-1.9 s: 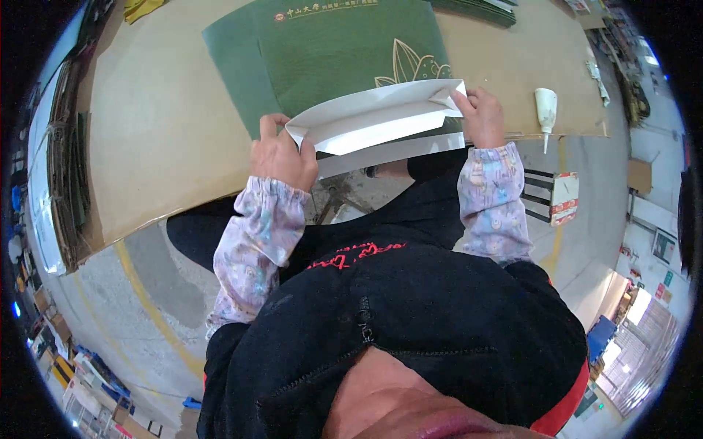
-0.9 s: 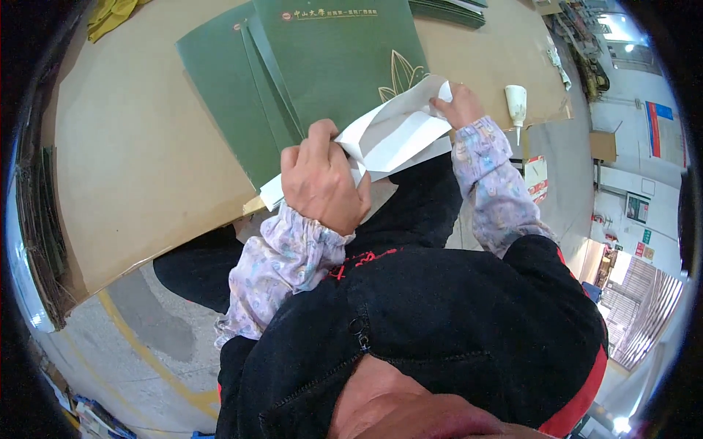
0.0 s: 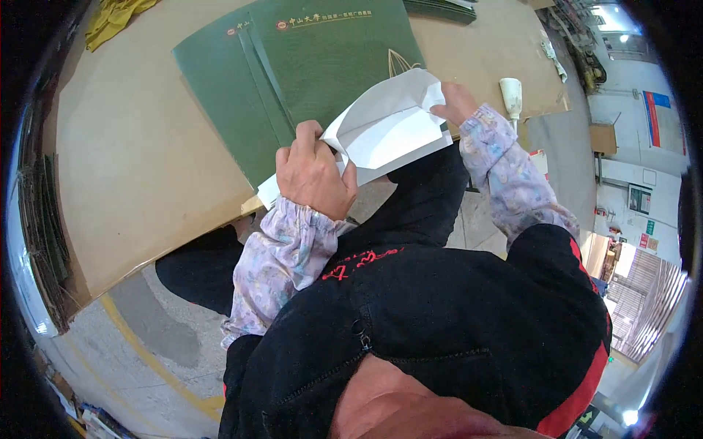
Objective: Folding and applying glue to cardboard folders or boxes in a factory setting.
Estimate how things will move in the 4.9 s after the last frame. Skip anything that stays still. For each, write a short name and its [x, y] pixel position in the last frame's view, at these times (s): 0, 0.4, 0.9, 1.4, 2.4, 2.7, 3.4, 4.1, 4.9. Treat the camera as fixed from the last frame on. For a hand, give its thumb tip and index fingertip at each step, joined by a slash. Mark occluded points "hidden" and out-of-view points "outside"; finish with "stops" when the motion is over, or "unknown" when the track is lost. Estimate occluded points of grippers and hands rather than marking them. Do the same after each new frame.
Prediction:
green paper bag with white bottom flaps: [351, 83] [349, 82] [316, 81] [298, 82] [295, 91] [295, 93] [301, 96] [313, 89] [319, 81]
left hand: [346, 166]/[328, 153] [338, 164]/[321, 151] [258, 144]/[245, 136] [227, 139]/[208, 136] [215, 148]/[204, 156] [209, 147]/[201, 152] [222, 172]/[184, 142] [308, 167]/[273, 131] [294, 170]/[272, 134]
right hand: [433, 106]/[438, 97] [434, 99]/[432, 87] [377, 145]/[396, 84] [347, 153]/[370, 87] [349, 158]/[360, 102] [349, 161]/[360, 101] [349, 154]/[356, 99] [367, 134]/[366, 90] [381, 115]/[375, 85]

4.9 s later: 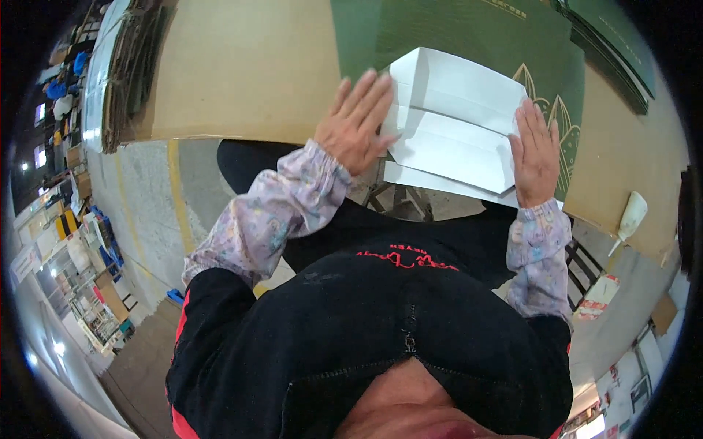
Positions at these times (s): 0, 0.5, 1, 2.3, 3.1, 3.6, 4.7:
green paper bag with white bottom flaps: [467, 66] [472, 65] [471, 76] [459, 104] [459, 106] [459, 107] [463, 92]
left hand: [392, 136]/[391, 90] [379, 98]/[380, 81] [391, 83]/[396, 68] [378, 181]/[404, 154] [376, 165]/[394, 148] [372, 164]/[387, 153] [417, 184]/[410, 122]
right hand: [509, 139]/[521, 106] [522, 138]/[532, 105] [523, 139]/[533, 127] [507, 201]/[506, 172] [520, 193]/[518, 173] [517, 189]/[510, 167] [500, 142]/[531, 110]

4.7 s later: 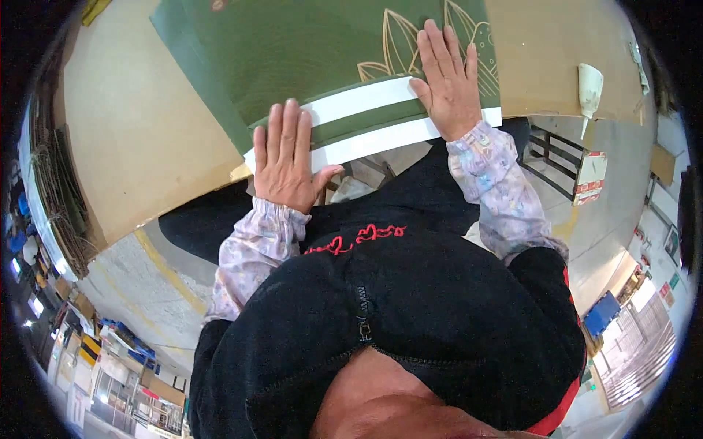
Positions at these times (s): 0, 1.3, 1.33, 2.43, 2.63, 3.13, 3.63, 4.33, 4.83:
green paper bag with white bottom flaps: [341, 53] [322, 32] [323, 31] [314, 30] [316, 31] [330, 36] [327, 35] [325, 35] [321, 36]
white glue bottle: [590, 90] [631, 66] [620, 57] [231, 79] [262, 52] [556, 52] [532, 44] [544, 53] [526, 52]
left hand: [340, 166]/[302, 111] [254, 90]/[256, 79] [257, 89]/[259, 78] [265, 83]/[270, 68] [264, 84]/[269, 67] [255, 90]/[259, 77] [251, 92]/[255, 78] stops

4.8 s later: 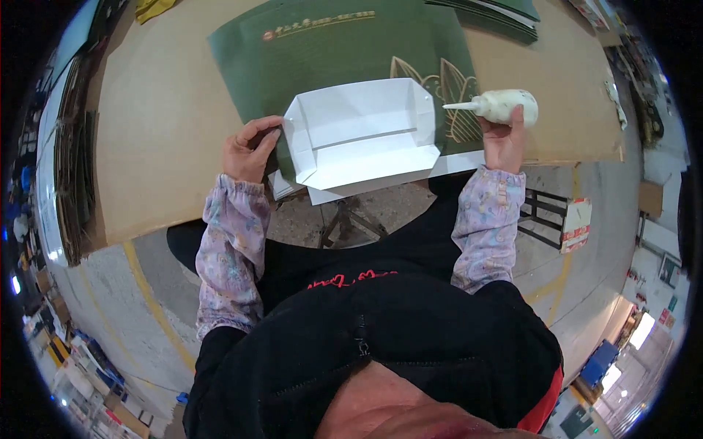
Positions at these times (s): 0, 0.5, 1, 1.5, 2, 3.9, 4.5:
white glue bottle: [504, 108] [507, 108] [431, 115] [348, 120] [345, 125] [386, 130] [437, 128]
left hand: [277, 132]/[281, 121] [284, 131]/[287, 121] [287, 147]/[278, 130] [301, 171]/[287, 134] [300, 172]/[287, 135] [295, 173]/[285, 136] [292, 174]/[280, 136]
right hand: [521, 110]/[512, 97] [527, 110]/[511, 96] [435, 121]/[447, 79] [333, 145]/[373, 70] [330, 153]/[366, 76] [372, 152]/[399, 87] unknown

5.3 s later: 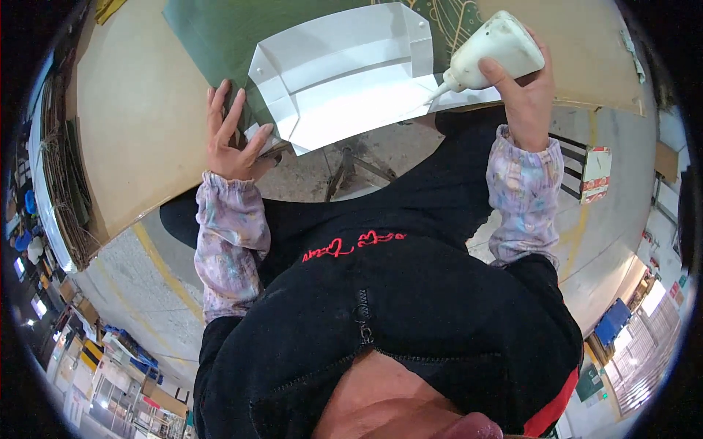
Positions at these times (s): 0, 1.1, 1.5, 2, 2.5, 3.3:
white glue bottle: [492, 55] [504, 59] [518, 52] [512, 57] [583, 40] [567, 70]
right hand: [483, 60]/[512, 28] [502, 61]/[528, 43] [515, 51]/[541, 41] [507, 59]/[530, 41] [589, 38]/[588, 28] [560, 64]/[573, 46]

